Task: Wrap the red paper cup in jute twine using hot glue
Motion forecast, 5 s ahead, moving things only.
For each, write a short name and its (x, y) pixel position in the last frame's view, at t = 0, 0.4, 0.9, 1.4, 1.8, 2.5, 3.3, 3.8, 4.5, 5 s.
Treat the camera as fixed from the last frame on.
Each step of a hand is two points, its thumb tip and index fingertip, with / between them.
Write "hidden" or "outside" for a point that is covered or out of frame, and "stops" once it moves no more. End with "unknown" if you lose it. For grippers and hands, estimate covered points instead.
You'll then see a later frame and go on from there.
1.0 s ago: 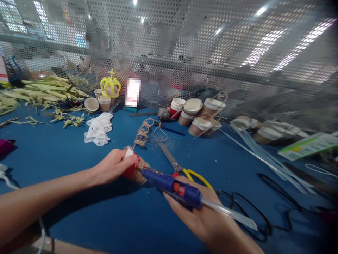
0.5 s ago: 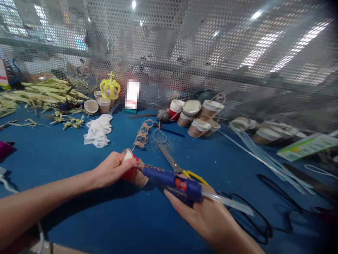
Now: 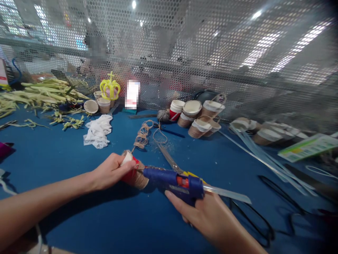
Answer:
blue hot glue gun: (178, 184) (179, 183) (179, 179) (179, 178) (178, 183) (174, 193) (176, 175) (179, 180) (175, 191) (195, 158)
left hand: (137, 162)/(135, 178) (137, 163)/(133, 179) (135, 164)/(123, 179) (135, 166)/(122, 177) (136, 165)/(129, 179) (138, 161)/(141, 176) (135, 167)/(121, 177) (136, 164)/(124, 178) (138, 162)/(138, 177) (136, 168)/(121, 179)

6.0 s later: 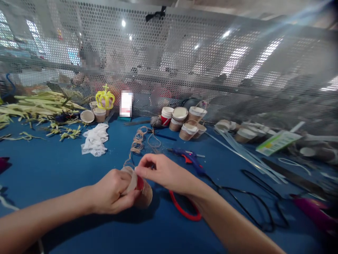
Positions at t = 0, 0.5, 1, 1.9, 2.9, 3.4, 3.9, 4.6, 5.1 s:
red paper cup partly wrapped in twine: (140, 190) (139, 191) (137, 194) (138, 195) (136, 169) (137, 169) (141, 166) (132, 177) (130, 175)
left hand: (136, 191)/(125, 202) (136, 174)/(124, 191) (137, 174)/(125, 192) (133, 184)/(116, 200) (137, 177)/(140, 169) (138, 178)/(141, 171) (122, 149)/(123, 156) (136, 169)/(138, 171) (134, 163)/(137, 168)
right hand: (136, 170)/(140, 174) (144, 166)/(143, 159) (145, 165)/(144, 162) (139, 172)/(138, 172) (141, 180)/(144, 162) (141, 181)/(145, 163) (147, 175)/(150, 159) (147, 187)/(137, 173) (148, 184)/(147, 184)

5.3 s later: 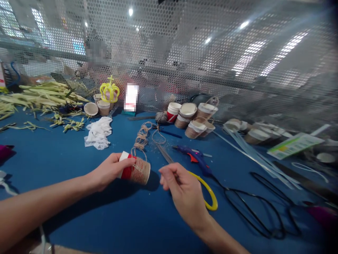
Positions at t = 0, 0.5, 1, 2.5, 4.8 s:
blue hot glue gun: (194, 155) (192, 153) (195, 151) (171, 185) (178, 179)
left hand: (140, 159)/(142, 164) (139, 163)/(141, 168) (138, 161)/(139, 170) (139, 160)/(143, 171) (136, 167)/(138, 180)
right hand: (163, 168)/(160, 173) (192, 154)/(193, 157) (197, 158)/(196, 157) (164, 189)/(164, 193) (168, 186)/(168, 190)

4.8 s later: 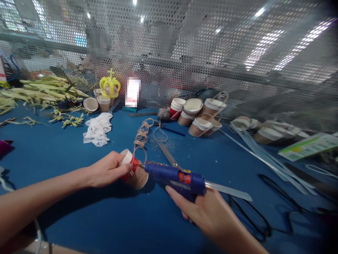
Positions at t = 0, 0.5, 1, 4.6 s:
blue hot glue gun: (178, 181) (178, 183) (174, 192) (178, 180)
left hand: (134, 165)/(136, 179) (134, 164)/(136, 177) (135, 163)/(141, 174) (134, 166)/(130, 180)
right hand: (168, 187)/(168, 190) (167, 187)/(168, 193) (167, 195)/(168, 202) (169, 187)/(172, 197)

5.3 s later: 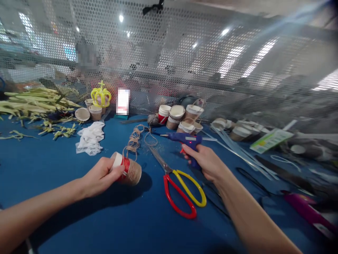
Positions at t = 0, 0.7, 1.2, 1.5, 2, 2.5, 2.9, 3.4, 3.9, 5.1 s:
red paper cup partly wrapped in twine: (128, 170) (131, 177) (133, 181) (134, 182) (132, 185) (132, 188) (132, 188) (133, 189) (130, 173) (133, 187)
blue hot glue gun: (186, 140) (183, 151) stops
left hand: (124, 165)/(114, 178) (126, 179)/(119, 191) (129, 187)/(123, 198) (129, 186)/(121, 197) (133, 170)/(132, 181) (134, 176)/(134, 186) (133, 178)/(129, 191) (132, 179)/(124, 194) (129, 168)/(131, 177) (135, 176)/(123, 188)
right hand: (180, 145)/(181, 152) (145, 155)/(139, 164) (136, 155)/(127, 164) (131, 167)/(133, 168) (145, 158)/(145, 162) (142, 158)/(142, 163) (138, 161)/(139, 165) (135, 164)/(136, 168) (142, 157)/(135, 164) (137, 156)/(128, 159)

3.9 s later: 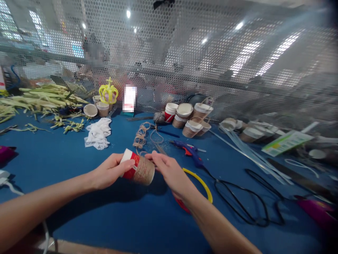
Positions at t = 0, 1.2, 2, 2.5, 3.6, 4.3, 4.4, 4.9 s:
red paper cup partly wrapped in twine: (138, 168) (140, 181) (135, 169) (135, 167) (131, 168) stops
blue hot glue gun: (190, 150) (190, 150) (189, 150) (186, 148) (167, 181) (169, 176) stops
left hand: (137, 163)/(138, 171) (142, 171)/(131, 182) (139, 153)/(136, 171) (136, 152)/(135, 170) (135, 152)/(135, 170) (134, 153)/(130, 172) stops
right hand: (149, 153)/(142, 159) (145, 152)/(135, 155) (189, 150)/(189, 148) (176, 160)/(177, 167) (159, 185)/(162, 190) (162, 179)/(161, 181) (163, 177)/(160, 178) (163, 181)/(158, 179)

